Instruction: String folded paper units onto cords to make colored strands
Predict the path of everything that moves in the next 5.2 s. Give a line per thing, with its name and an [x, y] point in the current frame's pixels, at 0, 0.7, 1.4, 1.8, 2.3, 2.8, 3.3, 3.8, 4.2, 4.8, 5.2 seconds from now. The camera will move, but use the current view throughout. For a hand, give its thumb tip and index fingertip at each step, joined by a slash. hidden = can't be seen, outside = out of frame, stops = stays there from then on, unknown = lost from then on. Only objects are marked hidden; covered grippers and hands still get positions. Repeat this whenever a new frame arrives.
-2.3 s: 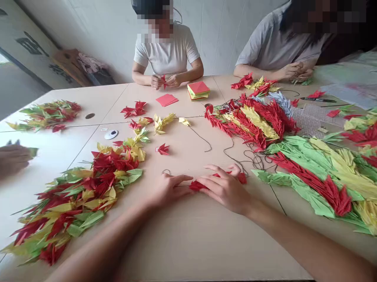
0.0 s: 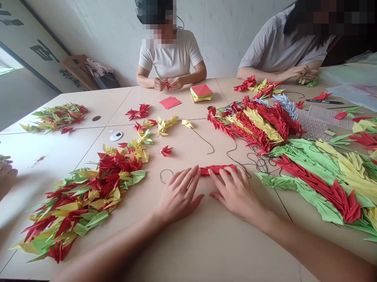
red folded-paper strand on cord: [211, 170] [207, 171] [208, 170] [208, 170] [208, 171] [208, 169] [205, 172] [207, 171] [206, 169] [202, 172] [211, 174]
left hand: [201, 193]/[203, 172] [211, 200]/[205, 173] [210, 199]/[205, 173] [210, 199]/[205, 174] [210, 201]/[206, 173] [207, 197]/[201, 167] [178, 183]/[184, 169] [179, 176]/[184, 169] [180, 174]/[180, 175] [183, 177]/[185, 179] [197, 195]/[200, 197]
right hand: [211, 189]/[209, 171] [210, 190]/[208, 172] [209, 191]/[210, 171] [210, 189]/[210, 170] [208, 191]/[209, 171] [209, 189]/[211, 167] [227, 169]/[224, 159] [229, 173]/[220, 163] [230, 170]/[223, 161] [219, 181]/[214, 170] [207, 197]/[198, 191]

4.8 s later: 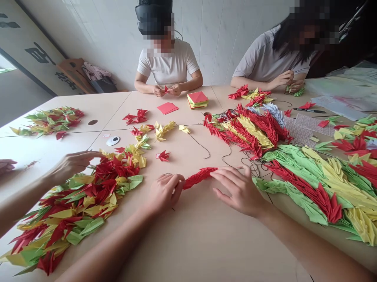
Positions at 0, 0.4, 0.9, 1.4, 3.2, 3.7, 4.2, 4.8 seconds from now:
red folded-paper strand on cord: [199, 177] [207, 178] [208, 180] [213, 191] hidden outside stops
left hand: [180, 181]/[182, 183] [194, 200]/[197, 202] [195, 201]/[193, 206] [193, 201]/[188, 200] [198, 215]/[190, 221] [199, 217]/[192, 223] [199, 219]/[193, 225] [198, 222]/[195, 225]
right hand: [215, 186]/[210, 175] [204, 201]/[195, 195] [198, 207]/[195, 202] [216, 199]/[218, 202] unknown

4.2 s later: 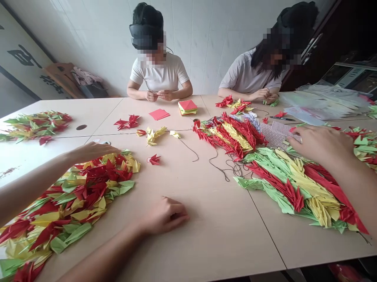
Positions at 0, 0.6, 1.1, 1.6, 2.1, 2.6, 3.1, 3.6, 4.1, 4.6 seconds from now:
yellow folded-paper strand on cord: [156, 135] [156, 135] [155, 137] [160, 165] [162, 185] [186, 200] [211, 216] [202, 208] [200, 204] [201, 201]
left hand: [187, 217]/[182, 224] [186, 220]/[184, 224] [187, 221]/[185, 223] [186, 220]/[186, 223] [181, 242]/[179, 243] [180, 226]/[180, 228] [173, 205]/[171, 213] [161, 184]/[161, 194] [166, 185]/[161, 189] [170, 190]/[164, 194]

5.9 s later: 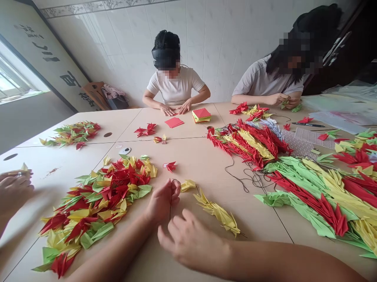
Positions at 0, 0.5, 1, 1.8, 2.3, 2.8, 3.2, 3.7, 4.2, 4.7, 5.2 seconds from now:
yellow folded-paper strand on cord: [216, 210] [215, 209] [223, 183] [203, 188] [203, 187] [200, 189] [202, 186] [196, 187] [199, 186] [198, 186] [197, 188]
left hand: [172, 180]/[177, 189] [171, 177]/[170, 185] [166, 184]/[154, 192] [150, 186]/[149, 191] [192, 204]/[191, 178] [189, 196]/[193, 189] [176, 190]/[179, 186] [195, 197]/[193, 176] [186, 190]/[186, 184] [188, 191]/[191, 183] [188, 195]/[189, 178]
right hand: [170, 240]/[161, 227] outside [198, 199]/[198, 202] [215, 178]/[211, 180] [223, 182]/[221, 189] [218, 192]/[208, 181] [220, 184]/[214, 185] [214, 188]/[207, 189] [221, 182]/[215, 182] [213, 190]/[210, 187] [204, 195]/[199, 183]

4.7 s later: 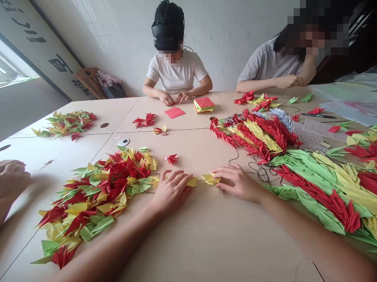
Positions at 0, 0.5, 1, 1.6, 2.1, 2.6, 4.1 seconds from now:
yellow folded-paper strand on cord: [201, 180] [200, 182] [200, 184] [201, 182] [203, 181] [204, 179] [213, 174]
left hand: [190, 185]/[193, 177] [190, 189]/[191, 171] [192, 189]/[194, 184] [192, 189]/[195, 183] [194, 192]/[194, 182] [192, 191]/[192, 175] [187, 193]/[189, 186]
right hand: [217, 184]/[213, 181] [207, 189]/[201, 177] [207, 188]/[202, 176] [202, 187]/[197, 181] [201, 189]/[196, 179] [209, 178]/[205, 178] [197, 192]/[189, 181]

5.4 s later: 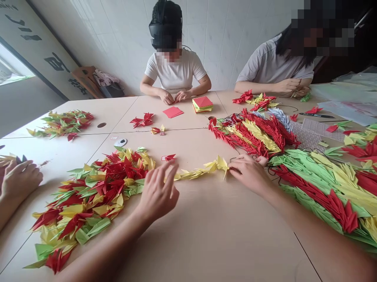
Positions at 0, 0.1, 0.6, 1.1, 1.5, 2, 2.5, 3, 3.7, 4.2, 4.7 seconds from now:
yellow folded-paper strand on cord: [203, 170] [204, 177] [199, 185] [197, 185] [198, 188] [198, 191] [200, 192] [202, 188] [204, 191] [204, 189] [206, 188]
left hand: [172, 185]/[179, 164] [183, 191]/[187, 169] [185, 193]/[182, 184] [195, 203]/[187, 170] [201, 190]/[201, 181] [194, 192]/[194, 193] [194, 193]/[194, 193] [194, 188]/[195, 189] [197, 188]/[198, 191] stops
right hand: [230, 165]/[228, 170] [225, 170]/[221, 176] [219, 177]/[218, 183] [216, 179]/[214, 184] [213, 184]/[214, 189] [214, 189]/[218, 194] [216, 191]/[217, 196] [207, 193]/[205, 186] [210, 196]/[206, 182] [205, 191]/[205, 190] [213, 188]/[210, 189]

